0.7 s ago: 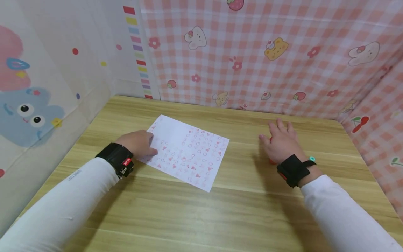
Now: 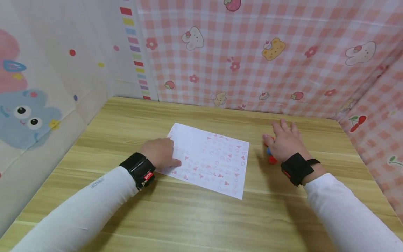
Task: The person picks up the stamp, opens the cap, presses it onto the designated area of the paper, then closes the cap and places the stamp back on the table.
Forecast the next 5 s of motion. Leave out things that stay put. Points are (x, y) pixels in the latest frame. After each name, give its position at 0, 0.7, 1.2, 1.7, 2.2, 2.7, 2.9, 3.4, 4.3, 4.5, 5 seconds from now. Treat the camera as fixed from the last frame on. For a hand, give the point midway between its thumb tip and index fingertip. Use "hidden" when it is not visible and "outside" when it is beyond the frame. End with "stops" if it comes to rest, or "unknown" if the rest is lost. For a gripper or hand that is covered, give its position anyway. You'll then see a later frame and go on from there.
white paper with stamp marks: (204, 160) (223, 161) stops
red stamp: (272, 160) (272, 160) (272, 160) (272, 160) (269, 156) (231, 147) (224, 149) (220, 153) (224, 131) (221, 131) (217, 134)
red stamp cap: hidden hidden hidden hidden hidden (227, 148) (220, 150) (215, 153) (197, 141) stops
left hand: (176, 156) (194, 163) (197, 165) (195, 151) (202, 144) (216, 148) (219, 150) (215, 153) (198, 143) stops
right hand: (264, 127) (267, 133) (271, 142) (269, 151) (265, 152) (230, 144) (223, 147) (216, 152) (222, 130) (220, 129) (216, 132)

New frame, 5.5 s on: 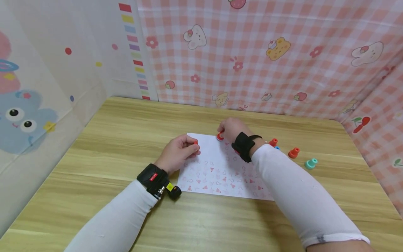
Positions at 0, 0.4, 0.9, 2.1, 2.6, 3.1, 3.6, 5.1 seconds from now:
red stamp: (220, 137) (222, 136) (220, 137) (224, 130) (219, 138) (212, 148) (211, 150) (227, 126)
red stamp cap: (196, 142) (196, 142) (195, 142) (197, 144) (200, 144) (205, 147) (206, 149) hidden
left hand: (198, 145) (198, 145) (198, 145) (199, 146) (202, 145) (206, 148) (206, 149) (194, 138)
right hand: (219, 133) (220, 133) (219, 134) (222, 128) (219, 137) (212, 149) (212, 150) (226, 123)

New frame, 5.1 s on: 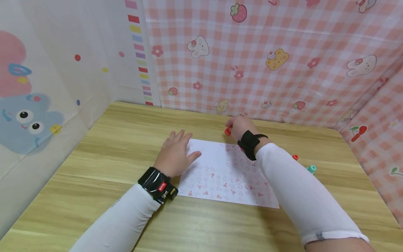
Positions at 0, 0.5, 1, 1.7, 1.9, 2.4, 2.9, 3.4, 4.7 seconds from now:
blue stamp: (275, 158) (275, 158) (275, 158) (275, 158) (277, 159) (277, 162) (249, 147) (228, 144) (218, 148)
blue stamp cap: hidden hidden hidden hidden hidden hidden (244, 149) (222, 145) (211, 149)
right hand: (226, 129) (224, 131) (239, 123) (272, 148) (272, 152) (271, 156) (246, 146) (224, 141) (214, 148)

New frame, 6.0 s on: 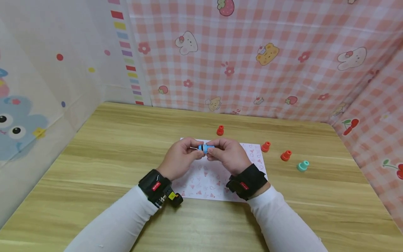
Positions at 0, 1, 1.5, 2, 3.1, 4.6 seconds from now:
blue stamp: (207, 148) (213, 143) (217, 135) (214, 141) (214, 147) (213, 146)
blue stamp cap: (200, 148) (194, 145) (187, 146) stops
left hand: (202, 149) (196, 145) (189, 146) stops
right hand: (205, 147) (212, 141) (215, 133) (212, 138) (210, 144) (210, 143)

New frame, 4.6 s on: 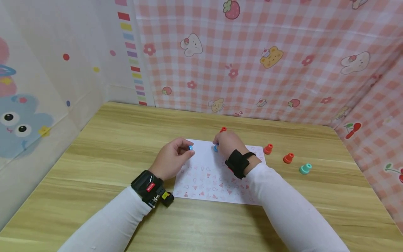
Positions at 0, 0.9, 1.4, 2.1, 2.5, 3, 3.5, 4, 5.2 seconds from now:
blue stamp: (216, 148) (220, 140) (209, 149) (205, 154) (205, 154) (205, 154) (204, 153) (224, 139) (233, 135)
blue stamp cap: (191, 148) (192, 148) (197, 148) (200, 152) (200, 153) (200, 154) (200, 152) (222, 140) hidden
left hand: (193, 147) (193, 148) (198, 149) (201, 151) (201, 153) (202, 154) (203, 153) (196, 145) unknown
right hand: (213, 144) (218, 138) (210, 149) (205, 152) (205, 154) (204, 154) (205, 152) (221, 137) (230, 132)

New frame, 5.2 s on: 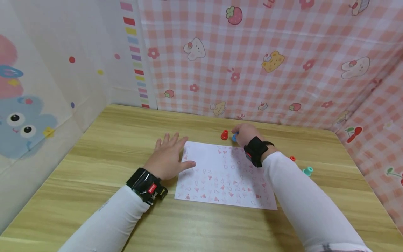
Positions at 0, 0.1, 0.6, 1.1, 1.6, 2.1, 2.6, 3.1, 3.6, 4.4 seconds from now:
red stamp: (270, 151) (270, 151) (270, 151) (270, 151) (270, 151) (270, 153) (270, 154) (268, 148) (256, 147) (222, 153)
right hand: (232, 134) (232, 134) (230, 133) (243, 128) (264, 143) (263, 149) (265, 148) (264, 144) (253, 142) (220, 149)

